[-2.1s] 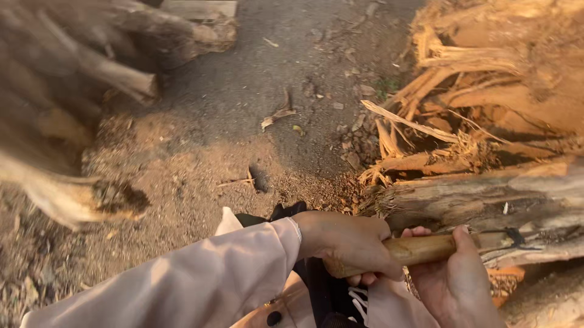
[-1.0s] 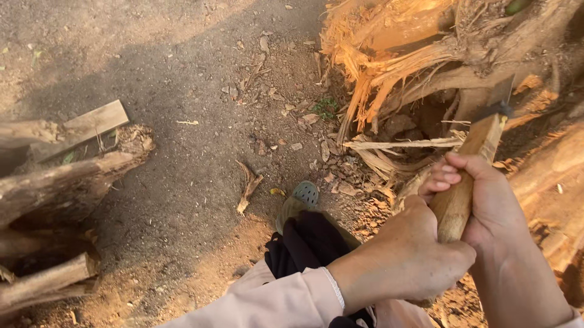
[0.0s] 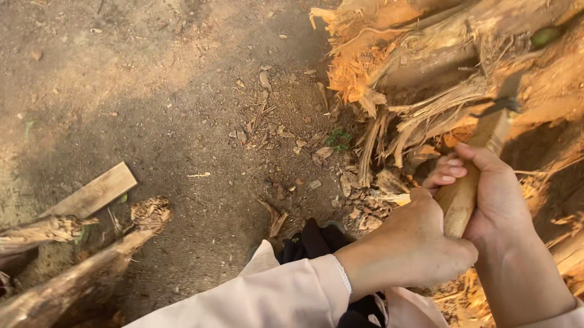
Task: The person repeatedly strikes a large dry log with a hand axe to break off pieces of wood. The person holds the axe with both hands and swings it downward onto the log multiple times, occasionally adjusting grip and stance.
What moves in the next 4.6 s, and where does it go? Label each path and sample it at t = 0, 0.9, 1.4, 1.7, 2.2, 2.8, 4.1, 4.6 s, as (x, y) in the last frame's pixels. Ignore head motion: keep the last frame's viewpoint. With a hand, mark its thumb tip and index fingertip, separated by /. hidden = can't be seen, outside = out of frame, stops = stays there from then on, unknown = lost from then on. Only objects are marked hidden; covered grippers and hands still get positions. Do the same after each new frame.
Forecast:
wooden-handled hand axe: (482, 144) (419, 220) (376, 177) (376, 186) (352, 213) outside outside outside
left hand: (468, 250)/(413, 199) outside outside outside outside outside unknown
right hand: (457, 145)/(463, 155) (392, 196)/(400, 204) (363, 242)/(398, 245) (361, 264)/(390, 267) (348, 325)/(368, 322) outside outside outside

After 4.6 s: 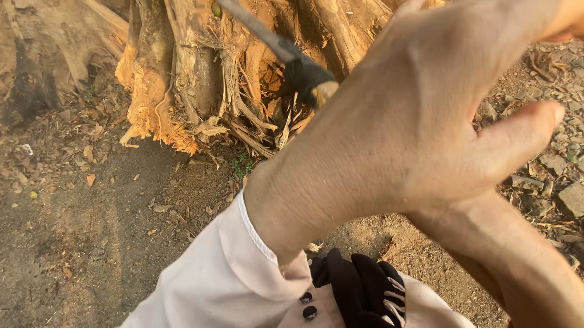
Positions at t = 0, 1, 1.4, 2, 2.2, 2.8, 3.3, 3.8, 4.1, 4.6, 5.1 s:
wooden-handled hand axe: (324, 93) (378, 100) (441, 142) (454, 147) (487, 129) (477, 111) (532, 120) outside outside (480, 28) (343, 26)
left hand: (550, 101)/(565, 18) (467, 169)/(549, 67) (429, 198)/(487, 114) (424, 214)/(478, 135) (414, 208)/(459, 134) (438, 180)/(494, 101) (526, 208)/outside outside outside/(576, 242) (578, 203)/(542, 208) (382, 78)/(387, 97)
right hand: (378, 183)/(384, 177) (407, 176)/(420, 173) (447, 191)/(461, 199) (464, 191)/(459, 196) (488, 168)/(472, 182) (479, 157)/(453, 174) (535, 169)/(501, 187) outside/(583, 206) outside/(571, 141) (458, 41)/(449, 58) (346, 22)/(337, 44)

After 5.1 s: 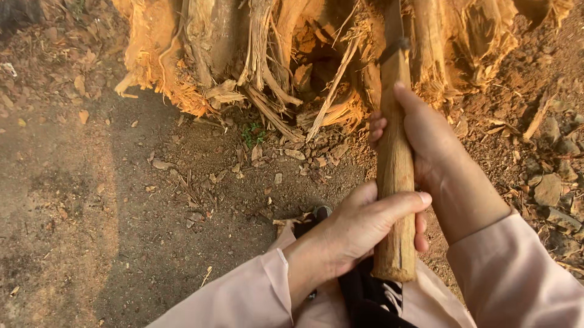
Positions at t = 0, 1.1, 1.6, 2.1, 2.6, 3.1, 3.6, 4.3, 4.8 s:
wooden-handled hand axe: (395, 100) outside outside outside outside outside outside (577, 19) outside
left hand: (426, 198)/(425, 213) (571, 51)/(563, 62) outside outside outside (533, 10)/(510, 24) (563, 78)/(518, 99) outside/(568, 49) outside
right hand: (399, 83)/(382, 101) outside outside outside outside outside outside outside outside

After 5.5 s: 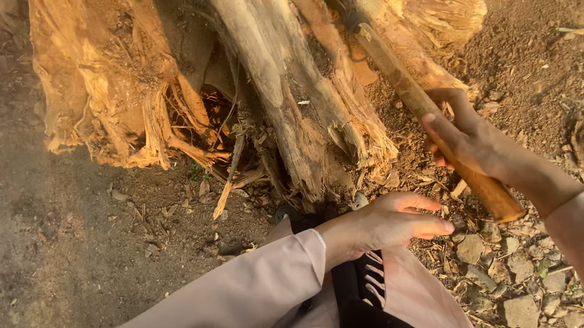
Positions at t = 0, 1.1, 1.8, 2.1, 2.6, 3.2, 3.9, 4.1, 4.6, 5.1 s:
wooden-handled hand axe: (394, 73) (386, 75) (391, 81) (411, 103) (395, 88) (380, 88) (394, 91) (392, 92) (391, 81) (392, 71)
left hand: (450, 230)/(437, 211) (327, 139)/(317, 126) (364, 206)/(355, 184) (352, 201)/(343, 184) (362, 205)/(355, 187) (367, 207)/(358, 186) (366, 202)/(358, 182) (359, 207)/(353, 188) (359, 209)/(354, 190) (365, 208)/(359, 187)
right hand: (425, 115)/(427, 109) (413, 117)/(418, 136) (411, 116)/(419, 141) (434, 140)/(446, 159) (409, 120)/(421, 144) (378, 109)/(389, 126) (409, 114)/(418, 140) (399, 110)/(391, 135) (407, 107)/(410, 139) (408, 94)/(409, 122)

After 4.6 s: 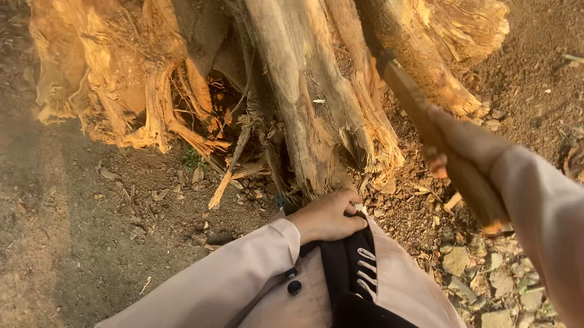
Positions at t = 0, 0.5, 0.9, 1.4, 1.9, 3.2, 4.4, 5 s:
wooden-handled hand axe: (409, 96) (412, 85) (416, 97) (419, 96) (413, 94) (412, 112) (409, 79) (423, 111)
left hand: (362, 223)/(357, 201) (368, 222)/(363, 199) (370, 227)/(366, 203) (369, 232)/(364, 206) (364, 236)/(359, 209) (351, 220)/(347, 197) (356, 219)/(349, 198) (350, 227)/(342, 205)
right hand: (424, 124)/(420, 156) (427, 112)/(422, 139) (434, 115)/(427, 154) (430, 113)/(431, 145) (430, 120)/(434, 145) (416, 120)/(421, 127) (431, 104)/(426, 119) (449, 136)/(443, 159)

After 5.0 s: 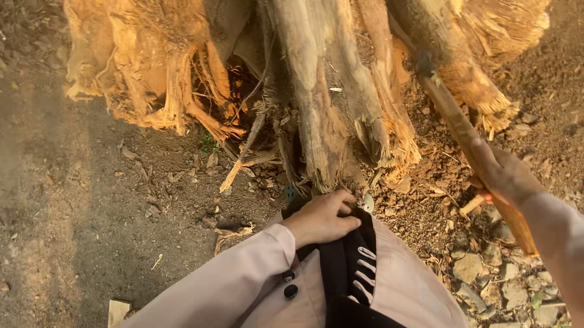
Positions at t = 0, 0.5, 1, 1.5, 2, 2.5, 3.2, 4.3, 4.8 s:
wooden-handled hand axe: (447, 108) (435, 115) (445, 110) (443, 111) (431, 108) (418, 93) (451, 85) (451, 115) (436, 91)
left hand: (358, 223)/(352, 201) (353, 223)/(347, 200) (371, 236)/(367, 211) (363, 230)/(359, 205) (365, 224)/(361, 200) (362, 220)/(359, 197) (378, 215)/(378, 191) (384, 215)/(383, 194) (402, 212)/(398, 190)
right hand: (474, 136)/(465, 160) (449, 134)/(456, 163) (454, 136)/(446, 156) (452, 141)/(453, 161) (427, 135)/(435, 154) (428, 121)/(432, 144) (476, 93)/(447, 129) (457, 143)/(462, 173) (445, 119)/(444, 154)

